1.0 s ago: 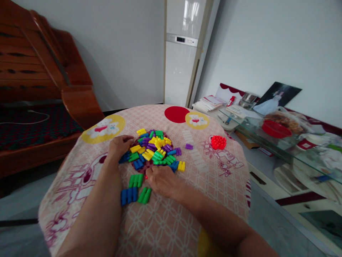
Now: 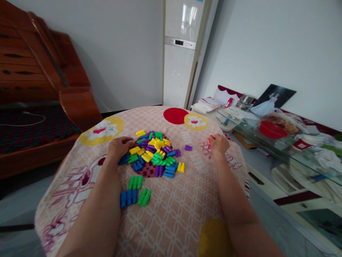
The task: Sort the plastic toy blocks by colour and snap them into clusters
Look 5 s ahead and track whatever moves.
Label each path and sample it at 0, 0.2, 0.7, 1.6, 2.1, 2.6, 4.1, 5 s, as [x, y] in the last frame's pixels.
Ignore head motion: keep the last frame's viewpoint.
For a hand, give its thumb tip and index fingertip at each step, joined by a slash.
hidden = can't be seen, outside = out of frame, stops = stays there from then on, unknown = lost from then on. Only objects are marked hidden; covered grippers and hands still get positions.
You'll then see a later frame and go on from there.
yellow toy block: hidden hidden hidden [159, 147] [167, 147] [180, 149] [193, 138] [193, 137]
left hand: [132, 141]/[132, 140] [132, 141]/[132, 140] [131, 142]/[132, 140] [152, 143]/[153, 140] [165, 148]/[171, 145] [163, 147]/[167, 143] [165, 147]/[168, 144] [170, 148]/[172, 144]
right hand: [212, 137]/[213, 138] [212, 138]/[213, 140] [193, 137]/[193, 139] [174, 148]/[171, 147] [177, 147]/[172, 143] [178, 151]/[175, 146] [195, 138]/[194, 137] [171, 142]/[170, 145]

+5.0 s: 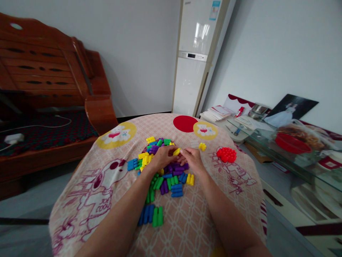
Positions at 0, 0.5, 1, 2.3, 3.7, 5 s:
yellow toy block: [176, 152] [177, 152] [199, 147] [200, 148] hidden hidden
yellow toy block: hidden hidden [173, 147] [182, 152] [201, 145] hidden
yellow toy block: hidden hidden hidden [143, 155] [144, 157] [195, 149]
left hand: [179, 156]/[181, 152] [178, 154]/[180, 153] [171, 147]/[173, 144] [182, 161]/[186, 163] [140, 161]/[144, 154] [153, 155]/[156, 153]
right hand: [180, 151]/[179, 154] [180, 153]/[179, 155] [202, 149]/[202, 149] [184, 154]/[182, 154] [195, 149]/[194, 151] [197, 151]/[197, 153]

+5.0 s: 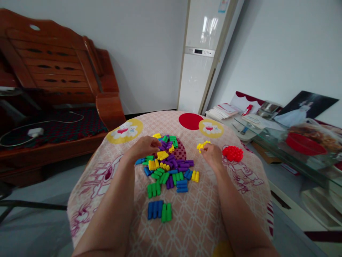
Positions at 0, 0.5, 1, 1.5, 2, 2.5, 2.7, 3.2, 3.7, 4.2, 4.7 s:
yellow toy block: [162, 155] [165, 155] [181, 152] [190, 151] [210, 147] hidden hidden hidden hidden hidden hidden
yellow toy block: [165, 166] [165, 166] [165, 166] [165, 166] [165, 166] [165, 166] [165, 166] [165, 166] [165, 166] [164, 165] [209, 147]
left hand: [159, 151]/[162, 149] [163, 158]/[166, 154] [180, 156]/[184, 151] [185, 154]/[191, 148] [174, 142]/[175, 139] [174, 142]/[175, 140] [173, 143]/[174, 140] [159, 153]/[163, 153] stops
right hand: [202, 148]/[202, 150] [202, 147]/[204, 150] [183, 151]/[180, 149] [188, 158]/[185, 151] [210, 149]/[214, 147] [207, 153]/[209, 151] [208, 152]/[209, 149] [210, 146]/[212, 145] [202, 143]/[201, 143] [167, 166]/[166, 167] [212, 148]/[208, 146]

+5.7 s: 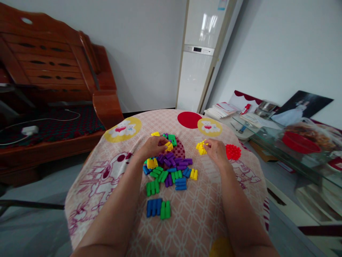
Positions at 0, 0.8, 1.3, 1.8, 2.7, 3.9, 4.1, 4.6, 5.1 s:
yellow toy block: [168, 146] [202, 139] [201, 142] hidden hidden hidden hidden hidden hidden
yellow toy block: [156, 134] [156, 134] [156, 134] [156, 134] [176, 140] [198, 144] hidden hidden hidden
left hand: [167, 147]/[169, 146] [176, 143]/[177, 141] [150, 134]/[150, 132] [159, 138]/[162, 135] [172, 142]/[173, 138] [187, 138]/[190, 137] [167, 140]/[170, 137] [153, 165]/[159, 156] [150, 163]/[155, 156]
right hand: [205, 146]/[203, 144] [205, 140]/[202, 139] [203, 138]/[200, 140] [202, 139]/[197, 138] [220, 148]/[217, 144] [218, 149]/[215, 146] stops

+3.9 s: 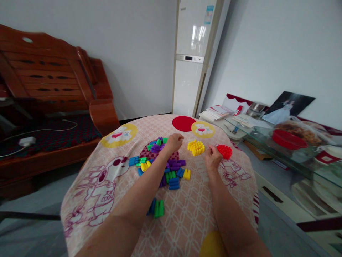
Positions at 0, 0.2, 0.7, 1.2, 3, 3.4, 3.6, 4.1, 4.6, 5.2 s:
yellow toy block: [187, 174] [187, 174] [187, 174] [187, 174] [187, 174] [187, 174] [187, 174] [195, 159] [203, 149] hidden
left hand: [180, 140]/[183, 139] [161, 143]/[163, 140] [148, 168]/[153, 159] [145, 166]/[150, 159] unknown

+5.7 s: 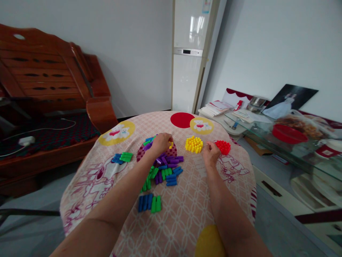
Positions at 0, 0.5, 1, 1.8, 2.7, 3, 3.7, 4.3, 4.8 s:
yellow toy block: [171, 146] [190, 148] hidden hidden hidden hidden hidden hidden hidden
purple toy block: hidden hidden hidden hidden [160, 166] [162, 162] [207, 148] [232, 158] [232, 161]
purple toy block: hidden hidden hidden hidden hidden hidden [157, 137] [159, 138] [185, 155]
left hand: [169, 144]/[172, 143] [186, 149]/[190, 146] [147, 141]/[146, 139] [148, 142]/[149, 141] [151, 147]/[151, 141] [152, 148]/[151, 141] [149, 145]/[146, 141] [161, 140]/[161, 135] [183, 151]/[186, 149]
right hand: [208, 146]/[205, 143] [208, 146]/[205, 143] [208, 145]/[205, 142] [166, 164]/[164, 163] [166, 168]/[159, 163] [166, 163]/[162, 159] [210, 150]/[210, 147] [233, 156]/[236, 153] [181, 159]/[181, 151]

